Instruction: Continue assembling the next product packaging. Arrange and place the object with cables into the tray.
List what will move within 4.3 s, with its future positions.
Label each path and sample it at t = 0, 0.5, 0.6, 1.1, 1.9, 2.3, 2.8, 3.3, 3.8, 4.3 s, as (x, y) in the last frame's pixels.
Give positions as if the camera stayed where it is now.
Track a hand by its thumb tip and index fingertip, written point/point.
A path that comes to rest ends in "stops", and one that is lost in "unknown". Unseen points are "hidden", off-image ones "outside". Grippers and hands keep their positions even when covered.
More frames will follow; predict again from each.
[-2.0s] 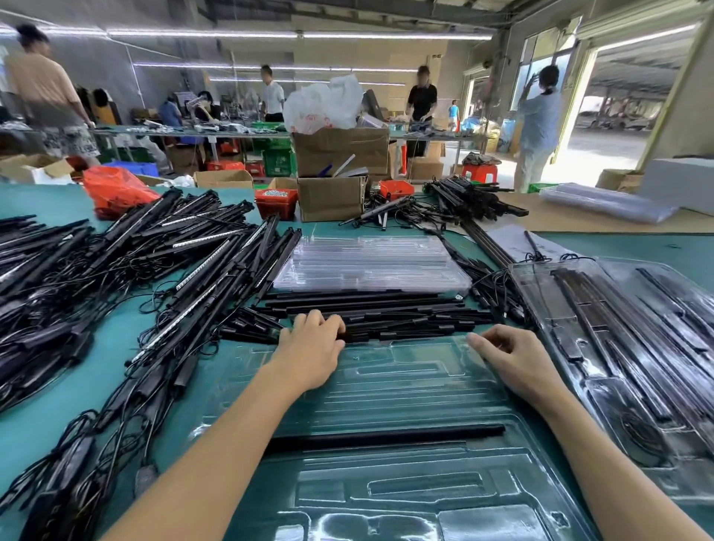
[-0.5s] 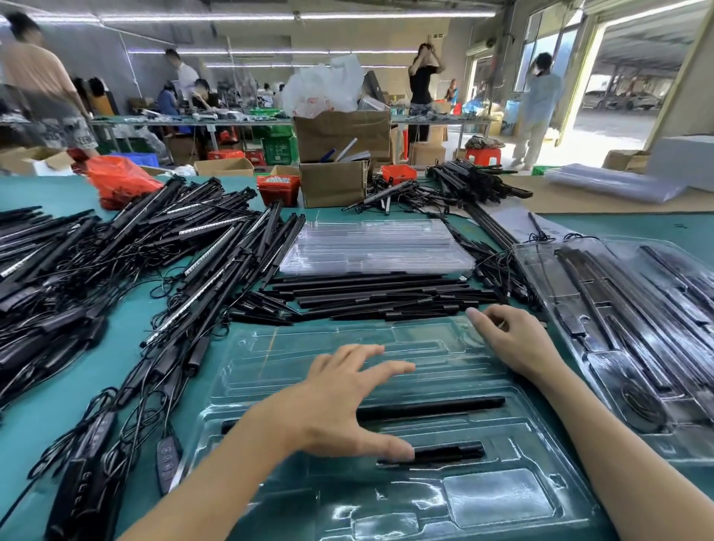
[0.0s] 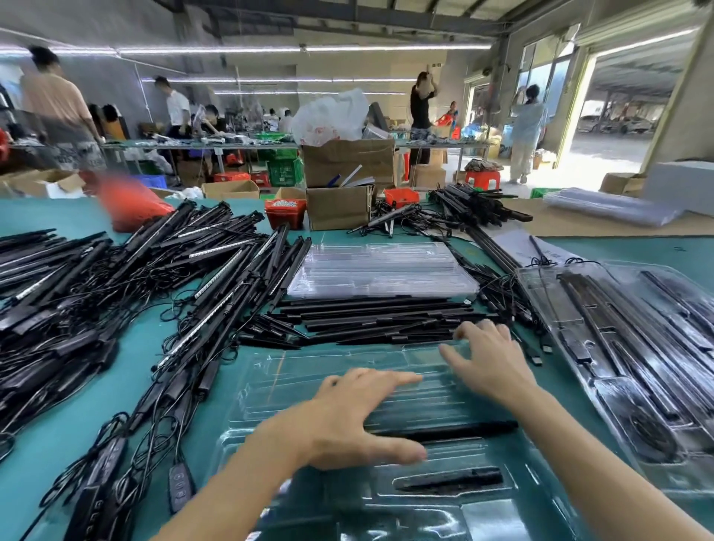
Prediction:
black folding LED lamp with USB cable: (195, 327) (206, 323) (207, 324) (206, 313) (197, 281) (230, 315) (290, 349) (377, 311) (369, 338) (380, 334)
left hand: (423, 450)/(423, 376) (214, 327)/(215, 334) (218, 331)/(215, 333) (200, 325)/(188, 320) (186, 288)/(173, 292) (259, 285)/(257, 307) (325, 316)/(336, 335) (378, 274)/(384, 275) (369, 287)/(383, 290) (379, 274)/(384, 304)
right hand: (443, 344)/(456, 340) (446, 338)/(463, 353) (447, 340)/(464, 354) (446, 340)/(463, 354) (445, 341)/(464, 353) (446, 341)/(464, 354) (445, 342)/(464, 354) (446, 341)/(464, 353) (453, 306)/(460, 329) (368, 303)/(352, 315)

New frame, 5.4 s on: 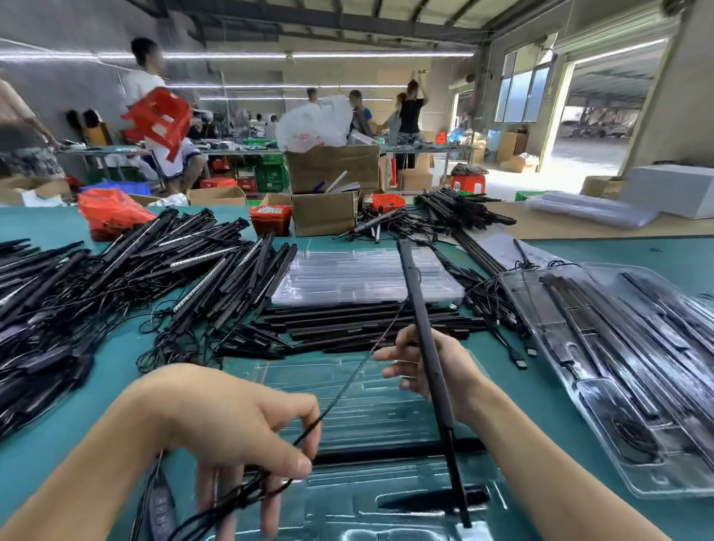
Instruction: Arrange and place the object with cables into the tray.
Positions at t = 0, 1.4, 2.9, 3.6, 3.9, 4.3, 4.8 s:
black folding LED lamp with USB cable: (430, 357) (399, 359) (328, 331) (335, 306) (318, 291) (308, 281) (300, 272)
left hand: (312, 462)/(307, 454) (295, 229)/(332, 223) (253, 195)/(292, 241) (225, 197)/(246, 232) (210, 193)/(239, 217) (197, 181)/(242, 199) (182, 172)/(233, 189)
right hand: (408, 336)/(398, 346) (385, 336)/(366, 355) (356, 273)/(375, 249) (350, 298)/(385, 323) (354, 282)/(387, 311) (349, 282)/(356, 302) (370, 275)/(396, 308)

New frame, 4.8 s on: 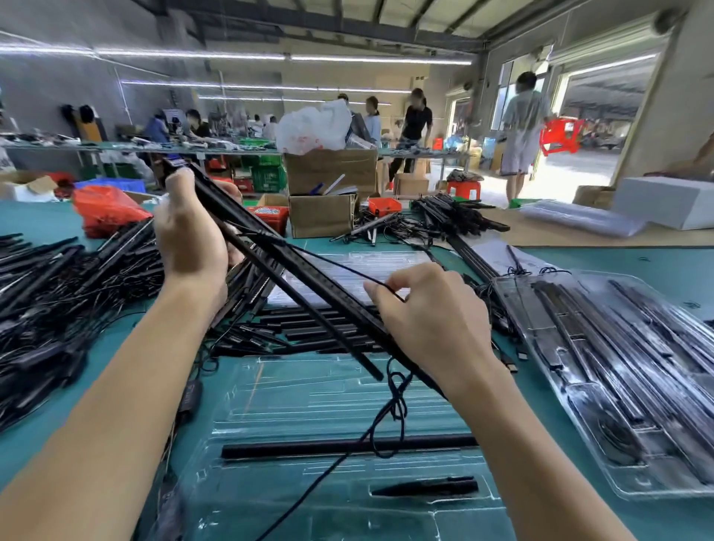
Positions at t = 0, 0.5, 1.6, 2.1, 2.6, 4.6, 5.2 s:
black folding LED lamp with USB cable: (299, 273) (266, 254) (292, 345) (299, 359) (306, 373) (310, 342) (329, 341)
left hand: (183, 172)/(234, 190) (131, 180)/(164, 204) (222, 273)/(254, 287) unknown
right hand: (367, 278)/(392, 312) (384, 276)/(410, 326) (309, 415)/(227, 349) unknown

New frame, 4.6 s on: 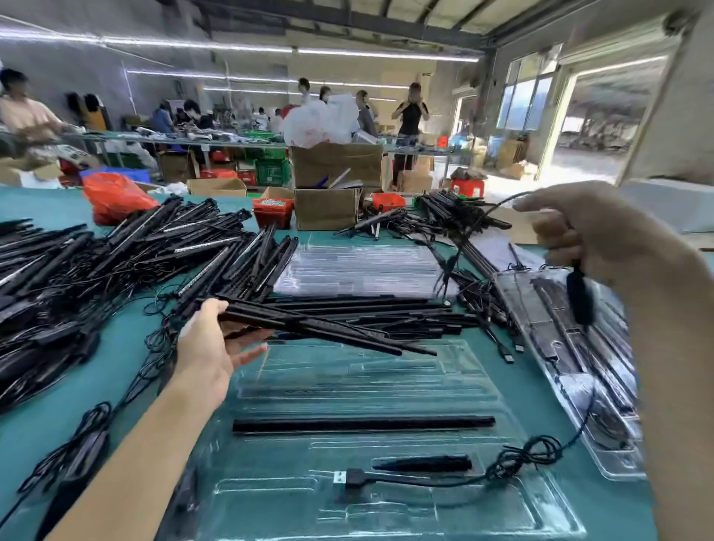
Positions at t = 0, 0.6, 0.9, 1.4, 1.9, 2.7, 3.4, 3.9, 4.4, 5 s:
black folding LED lamp with USB cable: (315, 326) (333, 326) (338, 315) (353, 332) (350, 320) (354, 305) (417, 377) (380, 362) (339, 380) (328, 394)
left hand: (231, 305)/(241, 305) (243, 349)/(250, 322) (237, 349)/(251, 324) (253, 352)/(263, 322) (245, 351)/(248, 325) (245, 340)/(245, 315) (270, 356)/(270, 337) (252, 362)/(250, 362) (216, 375)/(212, 360) (210, 373)/(209, 355)
right hand: (514, 202)/(513, 207) (549, 273)/(550, 245) (477, 293)/(472, 330) (480, 285)/(419, 295) (527, 286)/(508, 273) (467, 300)/(478, 304) (502, 245)/(516, 243) (480, 240)/(515, 195) (472, 357)/(489, 370) (437, 481)/(439, 424)

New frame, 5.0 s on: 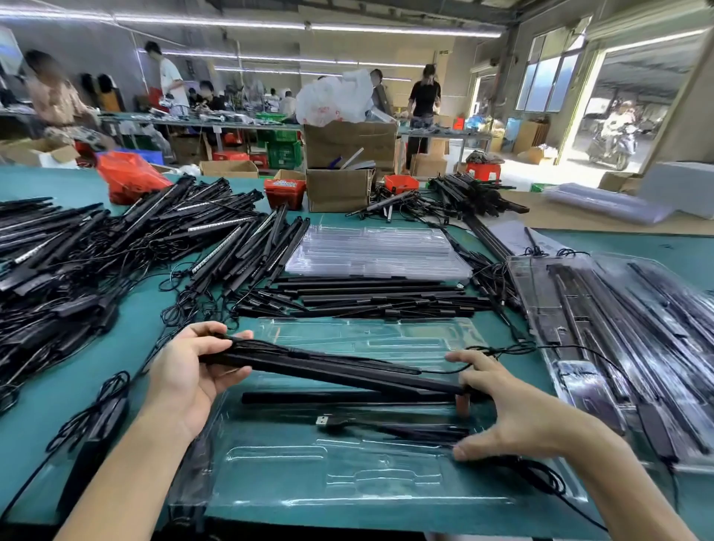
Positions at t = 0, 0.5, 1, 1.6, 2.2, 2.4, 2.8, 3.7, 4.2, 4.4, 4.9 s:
black folding LED lamp with USB cable: (340, 370) (359, 347) (373, 358) (387, 425) (388, 410) (387, 415) (389, 423) (383, 424) stops
left hand: (225, 347)/(224, 329) (234, 338)/(238, 321) (266, 340)/(270, 331) (299, 381)/(290, 390) (323, 416)/(315, 410) (325, 422)/(316, 418) (334, 421)/(311, 431) (321, 381)/(304, 343) (323, 377)/(303, 333) (326, 386)/(307, 335) (335, 373)/(311, 321)
right hand: (447, 458)/(451, 403) (519, 354)/(540, 354) (521, 247)/(523, 239) (468, 329)/(463, 326) (469, 313)/(465, 310) (465, 318)/(460, 315) (460, 322)/(455, 321) (441, 355)/(443, 352) (444, 352)/(446, 350) (443, 353)/(447, 351) (455, 335)/(445, 330)

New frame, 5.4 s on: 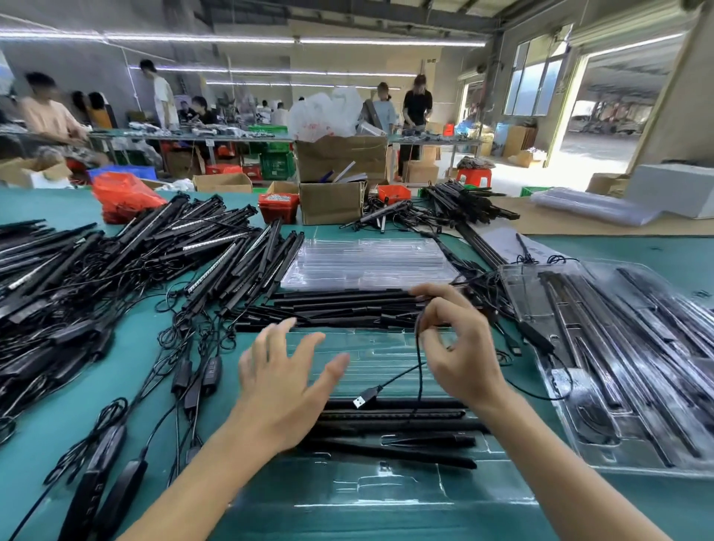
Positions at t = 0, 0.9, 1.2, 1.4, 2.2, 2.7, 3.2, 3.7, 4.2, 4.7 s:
black folding LED lamp with USB cable: (385, 429) (368, 429) (371, 429) (368, 428) (369, 427) (368, 427) (368, 426) (367, 426) (369, 426) (379, 425)
left hand: (344, 353)/(332, 334) (398, 306)/(425, 306) (341, 268)/(350, 257) (358, 300)/(345, 313) (343, 258)/(368, 271) (245, 187)/(265, 193) (325, 190)/(324, 189) (294, 296)/(309, 272) (232, 237)/(235, 224) (358, 440)/(361, 412)
right hand: (426, 328)/(421, 331) (458, 273)/(425, 290) (498, 234)/(499, 224) (495, 215)/(507, 194) (373, 349)/(387, 322) (441, 318)/(456, 278) (408, 294)/(390, 306) (461, 309)/(458, 275) (464, 304)/(449, 317) (452, 292)/(455, 347)

